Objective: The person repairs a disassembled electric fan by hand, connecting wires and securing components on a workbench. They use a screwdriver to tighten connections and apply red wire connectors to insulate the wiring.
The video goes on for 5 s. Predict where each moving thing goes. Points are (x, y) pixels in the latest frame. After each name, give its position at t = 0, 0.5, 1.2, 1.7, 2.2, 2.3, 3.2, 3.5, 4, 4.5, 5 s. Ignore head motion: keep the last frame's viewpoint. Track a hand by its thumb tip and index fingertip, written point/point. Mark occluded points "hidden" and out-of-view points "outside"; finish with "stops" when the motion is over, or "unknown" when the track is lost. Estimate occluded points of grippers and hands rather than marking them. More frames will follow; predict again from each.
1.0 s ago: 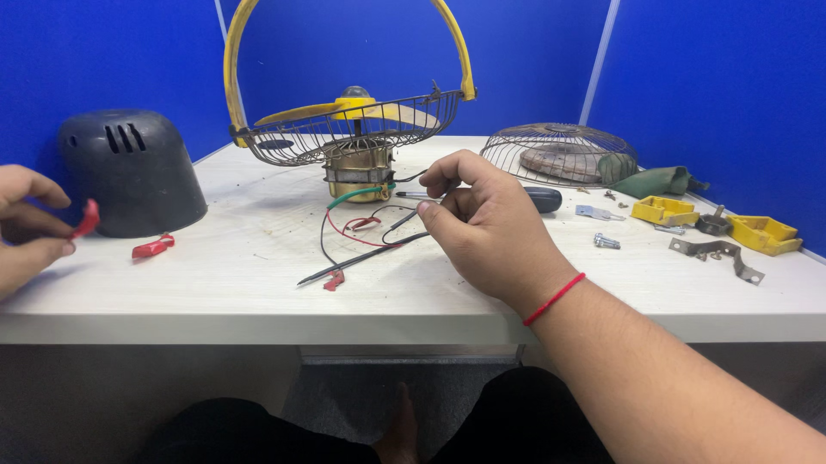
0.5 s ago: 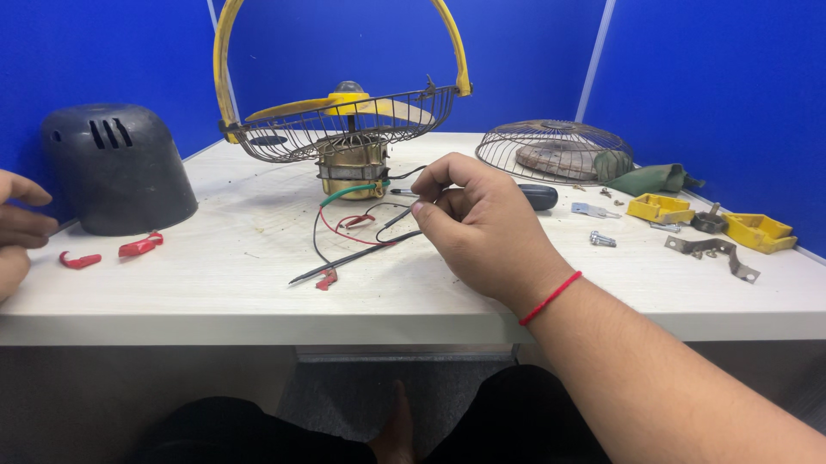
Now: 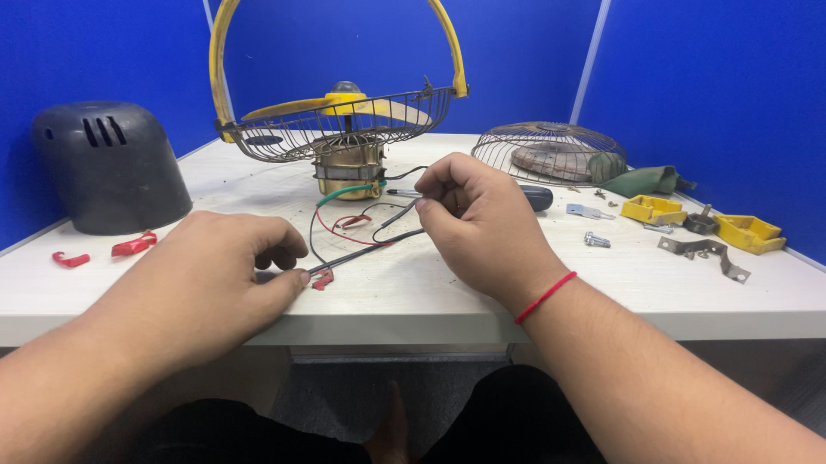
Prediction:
black power cord with thin wires: (381, 244) (370, 231) (378, 232) (372, 234) (366, 236) (365, 236) (378, 234) (378, 236) (371, 232) (360, 240) (361, 237)
red insulating tape strip: (354, 222) (374, 197) (365, 188) (357, 188) (355, 198) (356, 198) (372, 184) (364, 186) (359, 184) (356, 172) (361, 171)
left hand: (311, 275)/(302, 259) (308, 245)/(310, 222) (344, 187)/(347, 183) (345, 199)/(338, 172) (347, 203)/(332, 165) (351, 204)/(331, 166) (361, 197)/(357, 181) (370, 211)/(358, 179) (358, 202)/(345, 169) (344, 187)/(339, 182) (347, 185)/(345, 181)
right hand: (418, 203)/(415, 195) (403, 190)/(396, 181) (384, 189)/(369, 179) (378, 193)/(368, 186) (366, 198)/(358, 199) (369, 202)/(362, 204) (381, 182)/(374, 178) (375, 188)/(374, 187) (374, 195)/(362, 188) (375, 179)/(369, 172) (379, 162)/(377, 165)

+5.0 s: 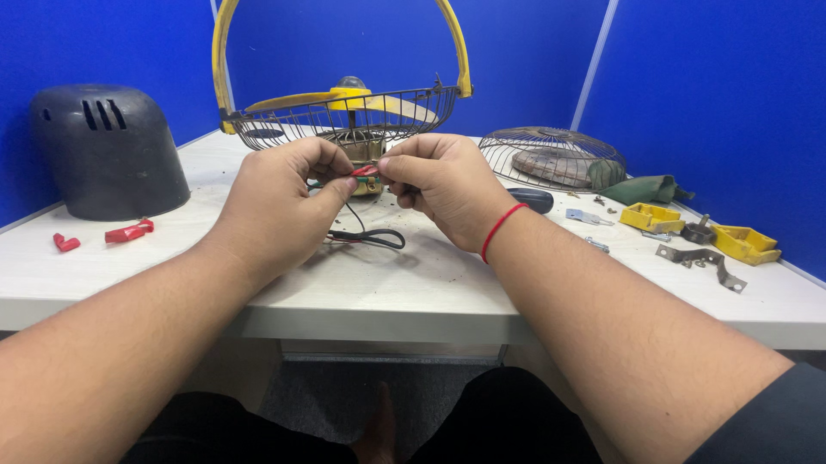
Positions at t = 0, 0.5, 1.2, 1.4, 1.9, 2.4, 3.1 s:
black power cord with thin wires: (363, 236) (365, 237) (358, 240) (356, 241) (353, 248) (353, 252) (328, 230)
red insulating tape strip: (365, 170) (376, 178) (374, 169) (377, 166) (380, 168) (370, 181) (348, 169)
left hand: (351, 184)/(349, 180) (361, 190)/(363, 183) (355, 188)/(357, 190) (354, 187)/(356, 193) (353, 183)/(353, 194) (349, 197)/(341, 202) (326, 172)/(326, 190)
right hand: (383, 163)/(381, 166) (389, 160)/(388, 152) (384, 155)/(376, 135) (385, 149)/(378, 132) (393, 150)/(386, 128) (387, 169)/(387, 164) (379, 176)/(369, 173)

